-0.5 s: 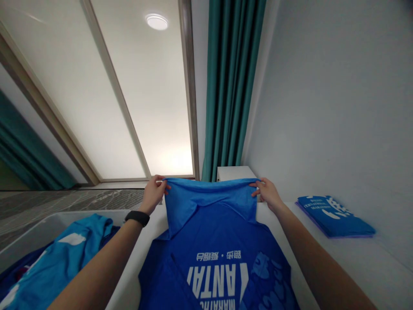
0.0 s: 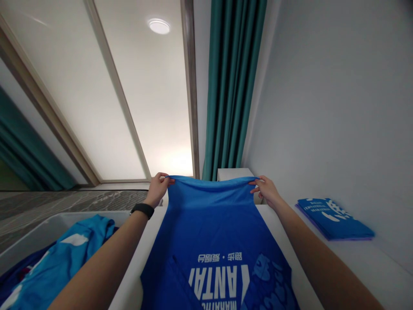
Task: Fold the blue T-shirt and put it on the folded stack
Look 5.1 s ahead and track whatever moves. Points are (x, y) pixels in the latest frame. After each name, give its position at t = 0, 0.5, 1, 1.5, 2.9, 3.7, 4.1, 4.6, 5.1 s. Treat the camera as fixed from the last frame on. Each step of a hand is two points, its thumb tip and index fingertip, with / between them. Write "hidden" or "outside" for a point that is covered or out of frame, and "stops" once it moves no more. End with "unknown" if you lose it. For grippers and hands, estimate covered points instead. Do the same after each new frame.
blue marathon T-shirt: (216, 257) (217, 260) (218, 262) (216, 262) (219, 264) (219, 264) (219, 264) (218, 263) (217, 258)
left hand: (171, 177)/(169, 176) (166, 193)/(167, 199) (169, 210)/(168, 211) (170, 211)/(169, 214) (167, 222)/(170, 220) (166, 219)/(167, 222) (166, 213)/(167, 216) (169, 202)/(170, 201) (167, 181)/(167, 181)
right hand: (255, 179)/(254, 179) (258, 196)/(256, 196) (257, 209)/(254, 207) (259, 212)/(256, 212) (259, 215)/(256, 215) (259, 215)/(256, 214) (256, 212)/(254, 213) (260, 205)/(252, 200) (255, 178)/(256, 178)

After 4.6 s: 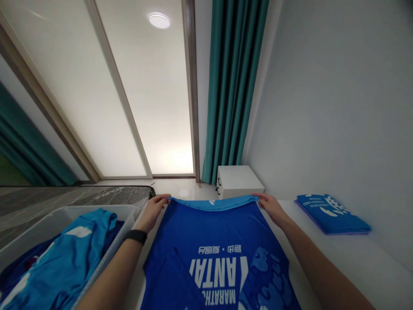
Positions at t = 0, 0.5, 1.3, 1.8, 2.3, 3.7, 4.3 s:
blue marathon T-shirt: (217, 256) (217, 251) (217, 265) (217, 264) (217, 265) (217, 268) (217, 268)
left hand: (170, 198)/(171, 197) (167, 177)/(167, 177) (158, 217)/(159, 222) (159, 224)/(160, 223) (160, 231)/(160, 231) (160, 237)/(162, 239) (162, 235)/(161, 236)
right hand: (260, 201)/(252, 196) (254, 174)/(255, 174) (269, 218)/(264, 217) (267, 225)/(262, 221) (269, 228)/(264, 225) (269, 231)/(268, 235) (263, 234)/(261, 236)

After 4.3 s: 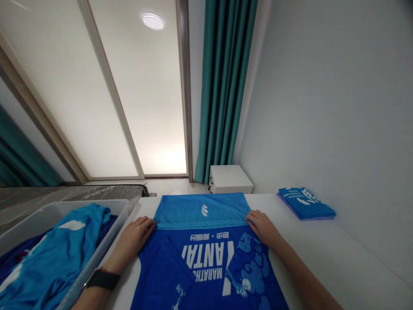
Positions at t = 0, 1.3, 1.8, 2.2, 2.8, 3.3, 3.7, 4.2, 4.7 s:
blue marathon T-shirt: (206, 252) (206, 252) (206, 245) (205, 242) (205, 243) stops
left hand: (155, 226)/(155, 228) (153, 210)/(155, 211) (158, 197)/(160, 202) (162, 195)/(162, 203) (163, 195)/(163, 200) (162, 194)/(163, 201) (162, 197)/(162, 204) (162, 196)/(161, 205) (163, 196)/(163, 201)
right hand: (248, 221)/(246, 224) (253, 217)/(249, 214) (207, 214)/(202, 215) (193, 212)/(188, 213) (196, 213)/(190, 210) (196, 213)/(190, 210) (193, 214)/(188, 213) (149, 234)/(151, 229) (151, 229)/(152, 229)

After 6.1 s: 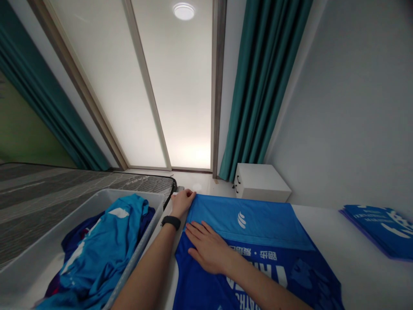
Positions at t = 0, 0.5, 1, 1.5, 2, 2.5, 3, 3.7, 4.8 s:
blue marathon T-shirt: (248, 258) (247, 258) (246, 259) (244, 259) (246, 257) (242, 253) stops
left hand: (195, 192)/(194, 196) (195, 192)/(194, 196) (193, 192)/(193, 195) (194, 192)/(194, 193) (269, 228)/(270, 223) (308, 248)/(303, 232) (310, 250)/(305, 235) (307, 249)/(304, 235) (307, 249)/(308, 236)
right hand: (188, 251)/(183, 231) (187, 251)/(182, 232) (198, 239)/(193, 222) (252, 232)/(244, 218) (296, 214)/(288, 211) (301, 213)/(293, 210) (287, 201)/(286, 205) (300, 212)/(300, 220) (322, 246)/(313, 244)

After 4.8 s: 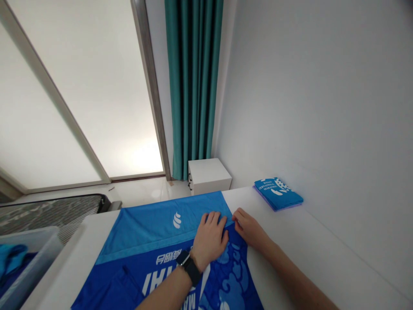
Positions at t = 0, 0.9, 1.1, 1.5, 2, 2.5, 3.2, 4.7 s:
blue marathon T-shirt: (174, 259) (175, 261) (178, 263) (177, 267) (182, 261) (182, 261) (181, 264) (179, 266)
left hand: (227, 230)/(228, 219) (226, 230)/(227, 219) (221, 229)/(220, 217) (156, 218)/(158, 207) (112, 215)/(116, 219) (123, 210)/(122, 218) (163, 227)/(165, 210) (91, 270)/(111, 260)
right hand: (239, 222)/(232, 223) (236, 221)/(230, 222) (235, 220)/(229, 222) (208, 219)/(202, 210) (195, 213)/(194, 202) (195, 214)/(195, 202) (195, 214)/(198, 200) unknown

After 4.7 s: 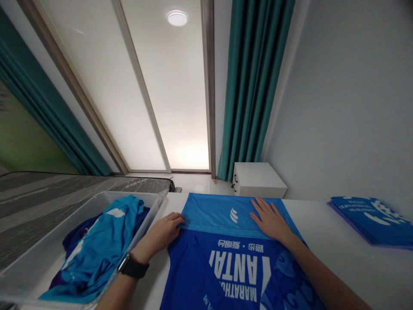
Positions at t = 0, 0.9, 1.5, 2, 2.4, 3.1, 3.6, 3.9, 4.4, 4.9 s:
left hand: (177, 228)/(186, 226) (179, 226)/(181, 228) (181, 221)/(180, 223) (181, 216)/(182, 214) (222, 214)/(224, 199) (203, 207)/(200, 195) (209, 206)/(206, 194) (232, 209)/(231, 197) (212, 206)/(211, 195) unknown

